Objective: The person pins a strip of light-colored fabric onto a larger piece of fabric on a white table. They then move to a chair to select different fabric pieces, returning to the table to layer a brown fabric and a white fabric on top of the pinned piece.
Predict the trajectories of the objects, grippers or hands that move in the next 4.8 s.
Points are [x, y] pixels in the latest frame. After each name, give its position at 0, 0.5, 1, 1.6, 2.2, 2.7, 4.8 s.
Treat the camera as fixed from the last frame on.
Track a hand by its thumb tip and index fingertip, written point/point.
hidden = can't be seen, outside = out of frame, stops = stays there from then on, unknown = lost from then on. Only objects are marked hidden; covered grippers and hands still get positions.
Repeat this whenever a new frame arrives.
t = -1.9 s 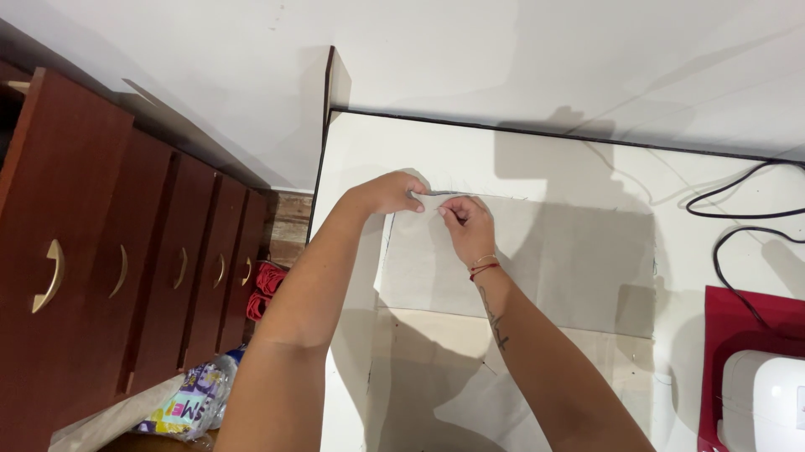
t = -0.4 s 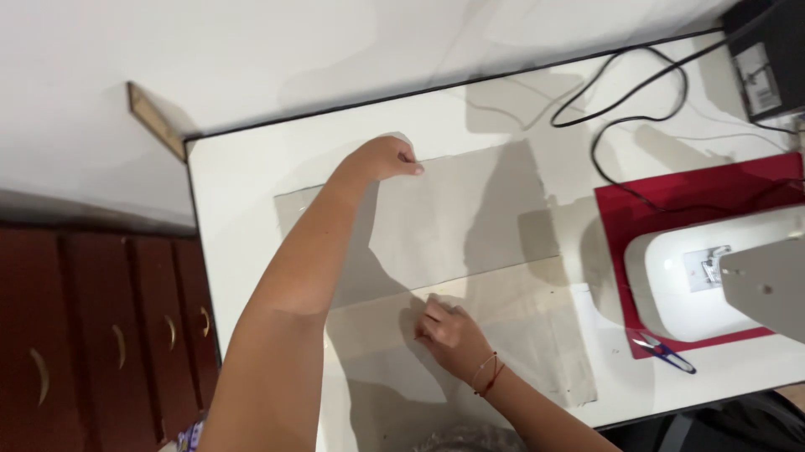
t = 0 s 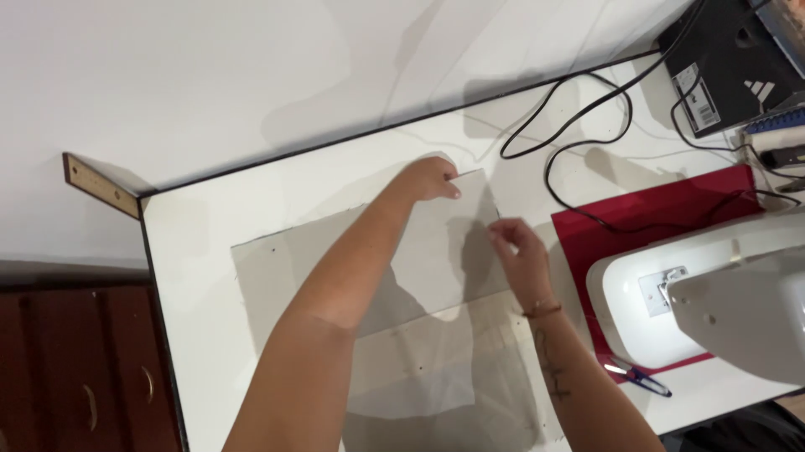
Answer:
pale grey fabric panel with cream strip: [409, 339] [408, 335] [408, 330] [409, 330] [409, 331] [411, 332] outside
small sewing pin: [496, 221] [478, 179] [475, 178] [476, 184] [472, 185] [472, 184] hidden
left hand: [460, 195]/[456, 183] [471, 185]/[468, 179] [472, 180]/[470, 177] [465, 191]/[463, 182] [457, 197]/[457, 188] [458, 194]/[461, 188] outside
right hand: [493, 235]/[493, 225] [481, 183]/[487, 180] [478, 189]/[480, 187] [479, 185]/[482, 185] [476, 184]/[478, 188] [482, 184]/[471, 186] outside

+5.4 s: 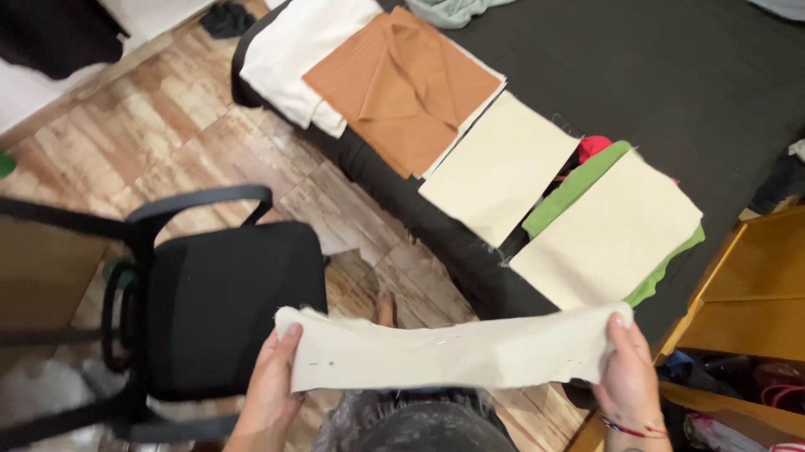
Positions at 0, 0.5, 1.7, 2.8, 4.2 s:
pale grey fabric panel with cream strip: [453, 352] [492, 242] [621, 31] [573, 69] [573, 69]
brown fabric square: [400, 90] [400, 90] [400, 90] [403, 87] [415, 191]
left hand: [296, 327]/[307, 317] [374, 139]/[377, 138] outside [427, 202]/[426, 193] [419, 280]/[409, 256]
right hand: [613, 316]/[593, 309] [668, 250]/[661, 240] [699, 68]/[713, 56] [451, 138]/[455, 126] [442, 220]/[433, 234]

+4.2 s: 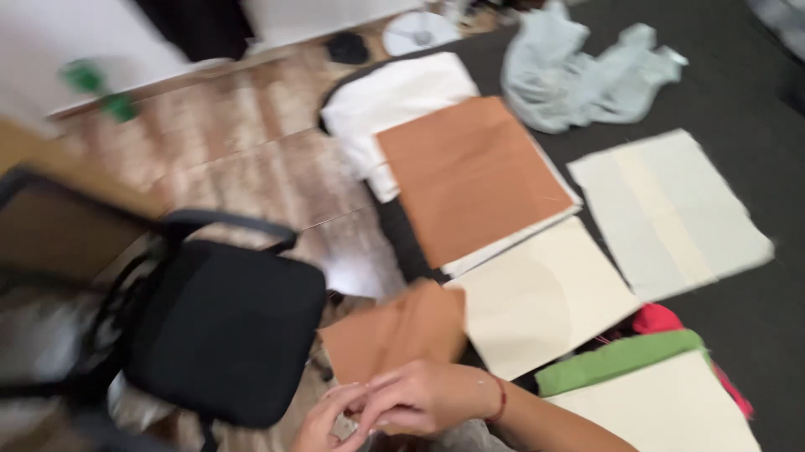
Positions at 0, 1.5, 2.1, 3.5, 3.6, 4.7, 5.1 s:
brown fabric square: [396, 333] outside outside outside outside outside outside

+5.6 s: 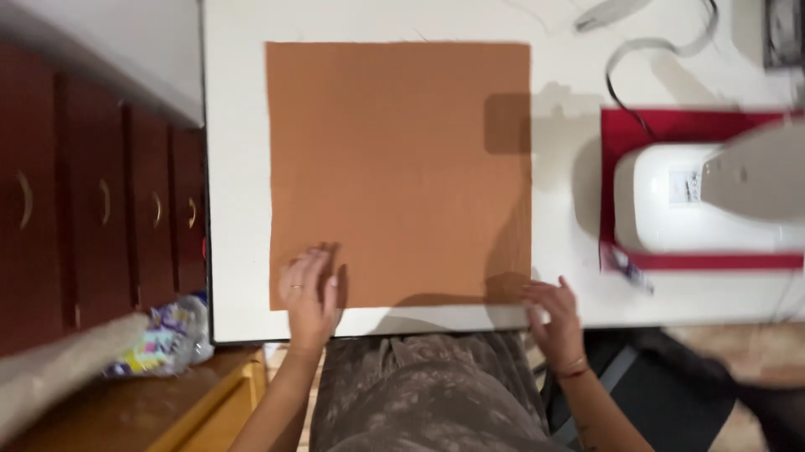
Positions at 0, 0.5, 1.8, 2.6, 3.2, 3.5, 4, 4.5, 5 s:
left hand: [332, 279]/[330, 260] [462, 432]/[468, 436] outside outside outside outside outside outside outside/[338, 448]
right hand: [527, 305]/[520, 298] outside outside outside outside outside outside outside outside

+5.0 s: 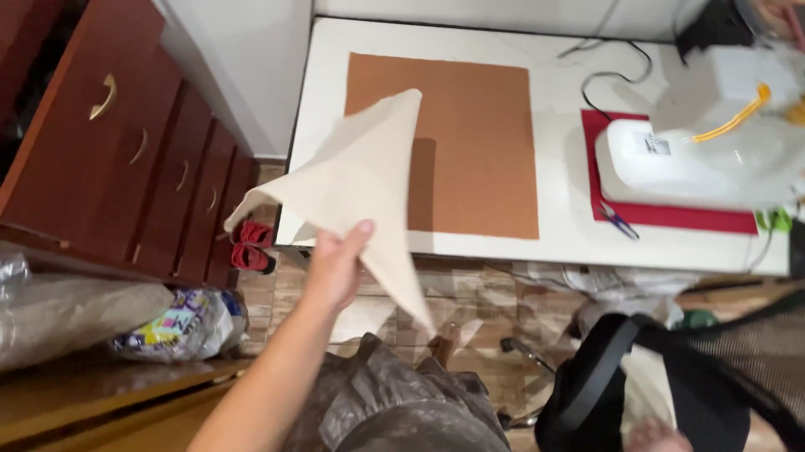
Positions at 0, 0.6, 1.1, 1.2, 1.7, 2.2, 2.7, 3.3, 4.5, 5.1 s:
cream fabric rectangle: [352, 188] [474, 250] [432, 148] [434, 116] [449, 56] [441, 105] [444, 111] [446, 121] [443, 127] [442, 116]
left hand: [374, 221]/[370, 207] [493, 240]/[512, 220] [335, 85]/[320, 97] [322, 42]/[318, 53] [317, 57]/[332, 63] [354, 125]/[349, 109] [363, 104]/[358, 83] [356, 126]/[352, 108] [354, 126]/[353, 108] [348, 137]/[335, 119]
right hand: [649, 442]/[657, 422] [518, 240]/[502, 192] [563, 112]/[557, 113] [578, 80]/[572, 85] [594, 106]/[585, 89] [552, 150]/[542, 141] [536, 130]/[539, 129] [533, 138]/[536, 146] [528, 142]/[538, 145] [526, 159]/[542, 146]

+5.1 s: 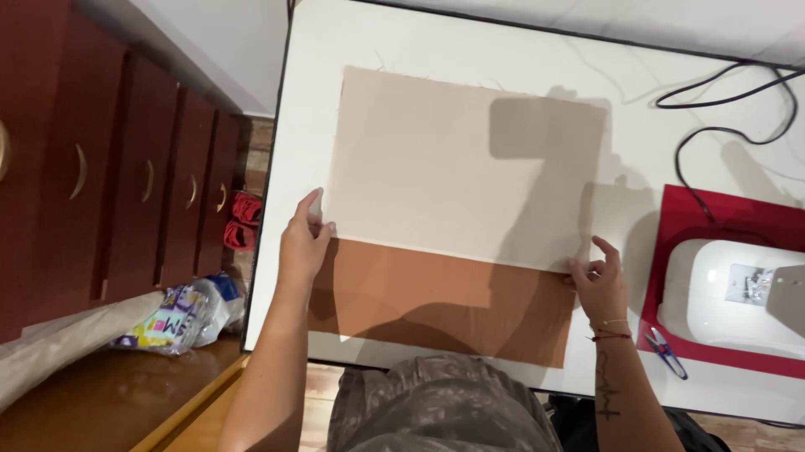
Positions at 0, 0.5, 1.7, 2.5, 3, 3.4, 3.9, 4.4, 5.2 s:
cream fabric rectangle: [465, 169] [469, 168] [469, 152] stops
left hand: [332, 227]/[315, 193] [333, 230]/[321, 202] [418, 232]/[407, 192] [424, 225]/[412, 185] [574, 369]/[586, 329] outside outside outside outside
right hand: [569, 263]/[594, 243] [568, 264]/[599, 248] [493, 260]/[513, 222] [596, 322]/[620, 305] outside outside outside outside [641, 449]/[635, 436]

